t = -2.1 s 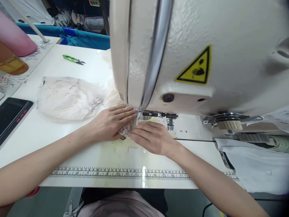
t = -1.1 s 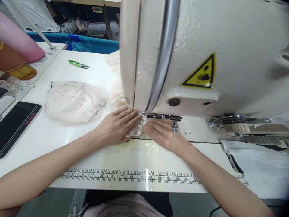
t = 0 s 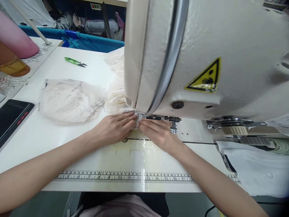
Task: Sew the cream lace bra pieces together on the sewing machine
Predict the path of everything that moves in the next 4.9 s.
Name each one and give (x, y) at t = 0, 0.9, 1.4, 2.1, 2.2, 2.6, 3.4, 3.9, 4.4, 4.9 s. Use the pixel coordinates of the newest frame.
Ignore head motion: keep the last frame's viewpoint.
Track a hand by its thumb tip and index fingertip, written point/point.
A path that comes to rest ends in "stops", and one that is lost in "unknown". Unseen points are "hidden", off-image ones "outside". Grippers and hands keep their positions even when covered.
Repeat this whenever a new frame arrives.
cream lace bra piece: (126, 111) (121, 106) (121, 105) (119, 103) (118, 103) (117, 102) (119, 102) (127, 97) (119, 102) (119, 102)
cream lace bra piece: (70, 101) (70, 101) (70, 101) (70, 101) (70, 101) (70, 101) (70, 101) (70, 101) (71, 95) (73, 101)
left hand: (132, 126)/(135, 124) (132, 126)/(139, 119) (133, 126)/(140, 118) (134, 124)/(139, 117) (134, 124)/(139, 117) (134, 124)/(138, 116) (134, 125)/(137, 115) (122, 92)/(127, 90) (82, 109)/(85, 113) (26, 86)/(31, 87)
right hand: (147, 127)/(138, 128) (144, 122)/(141, 120) (149, 120)/(145, 118) (143, 127)/(140, 119) (143, 127)/(140, 119) (142, 127)/(139, 118) (146, 124)/(145, 118) (149, 124)/(147, 118) (148, 122)/(145, 117) (148, 122)/(145, 116)

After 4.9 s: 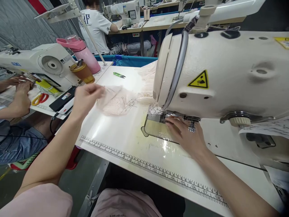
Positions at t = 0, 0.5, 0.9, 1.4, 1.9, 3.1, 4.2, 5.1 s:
cream lace bra piece: (115, 100) (123, 130) (154, 148) (153, 140) (153, 140) (153, 123) (154, 121) (156, 124)
left hand: (100, 88)/(101, 89) (131, 103)/(129, 106) (161, 133)/(164, 127) (160, 131)/(165, 123) (160, 131)/(164, 122) (143, 134)/(146, 132) (155, 131)/(152, 134) (154, 131)/(159, 127)
right hand: (169, 123)/(167, 118) (171, 121)/(167, 117) (179, 123)/(171, 123) (170, 123)/(164, 121) (172, 124)/(164, 122) (166, 139)/(163, 134) (165, 136)/(161, 134) (167, 132)/(163, 133)

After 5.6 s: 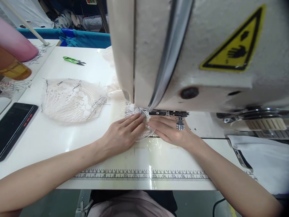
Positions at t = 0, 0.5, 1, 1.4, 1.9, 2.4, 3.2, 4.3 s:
cream lace bra piece: (138, 119) (134, 116) (135, 115) (135, 115) (134, 114) (133, 112) (132, 112) (134, 115)
left hand: (140, 132)/(145, 124) (136, 130)/(139, 127) (135, 125)/(138, 122) (137, 127)/(143, 117) (138, 127)/(144, 118) (137, 127)/(145, 120) (135, 126)/(140, 118) (135, 126)/(139, 118)
right hand: (155, 124)/(150, 126) (148, 129)/(142, 130) (148, 126)/(140, 127) (149, 123)/(143, 123) (151, 118)/(147, 119) (152, 116)/(149, 119) (148, 124)/(143, 125) (150, 124)/(142, 126)

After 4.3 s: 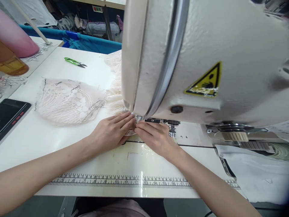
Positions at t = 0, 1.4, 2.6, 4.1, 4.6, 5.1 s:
cream lace bra piece: (130, 119) (132, 120) (125, 122) (124, 112) (118, 118) (118, 119)
green thread snips: (75, 62) (75, 62) (63, 63) (172, 208) (142, 153) (129, 127)
left hand: (130, 131)/(135, 123) (132, 131)/(139, 122) (75, 66)/(71, 62) (110, 113)/(120, 112) (120, 125)/(121, 110) (115, 126)/(123, 110)
right hand: (145, 129)/(137, 131) (147, 125)/(144, 122) (168, 163)/(164, 148) (173, 213)/(159, 183) (141, 150)/(138, 134) (139, 133)/(132, 120)

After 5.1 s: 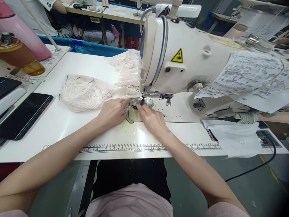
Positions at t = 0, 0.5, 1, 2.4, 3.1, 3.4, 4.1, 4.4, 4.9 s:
cream lace bra piece: (128, 103) (129, 105) (129, 105) (113, 138) (108, 166) (120, 182) (140, 183) (137, 189) (146, 181)
green thread snips: (137, 108) (137, 109) (138, 108) (127, 125) (137, 126) (149, 161) (175, 177) (157, 194) (176, 177)
left hand: (126, 110)/(130, 98) (126, 110)/(131, 98) (125, 111)/(131, 99) (112, 152)/(121, 150) (103, 157)/(111, 155) (113, 167)/(121, 170) (133, 173)/(144, 171) (138, 171)/(149, 171) (142, 173)/(150, 172)
right hand: (145, 113)/(138, 105) (146, 114)/(138, 106) (145, 113)/(137, 106) (143, 125)/(133, 122) (143, 128)/(139, 124) (140, 162)/(140, 153) (166, 156)/(158, 148) (148, 177)/(141, 173) (157, 163)/(158, 168)

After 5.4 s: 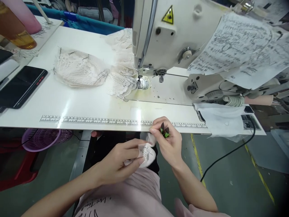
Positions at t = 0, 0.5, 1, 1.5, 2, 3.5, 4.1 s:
cream lace bra piece: (147, 152) (140, 143) (134, 150) (131, 150) (134, 152) (134, 141) (131, 145)
green thread snips: (165, 131) (163, 139) (177, 140) (164, 145) (157, 136) (186, 129) (149, 135)
left hand: (142, 157)/(140, 167) (135, 144)/(145, 144) (133, 146)/(134, 151) (129, 152)/(128, 154) (132, 147)/(132, 150) (120, 138)/(122, 140) (130, 137)/(123, 148)
right hand: (152, 127)/(153, 132) (152, 136)/(153, 142) (163, 136)/(162, 139) (157, 141)/(151, 141) (147, 136)/(150, 147) (171, 122)/(171, 130) (135, 133)/(136, 141)

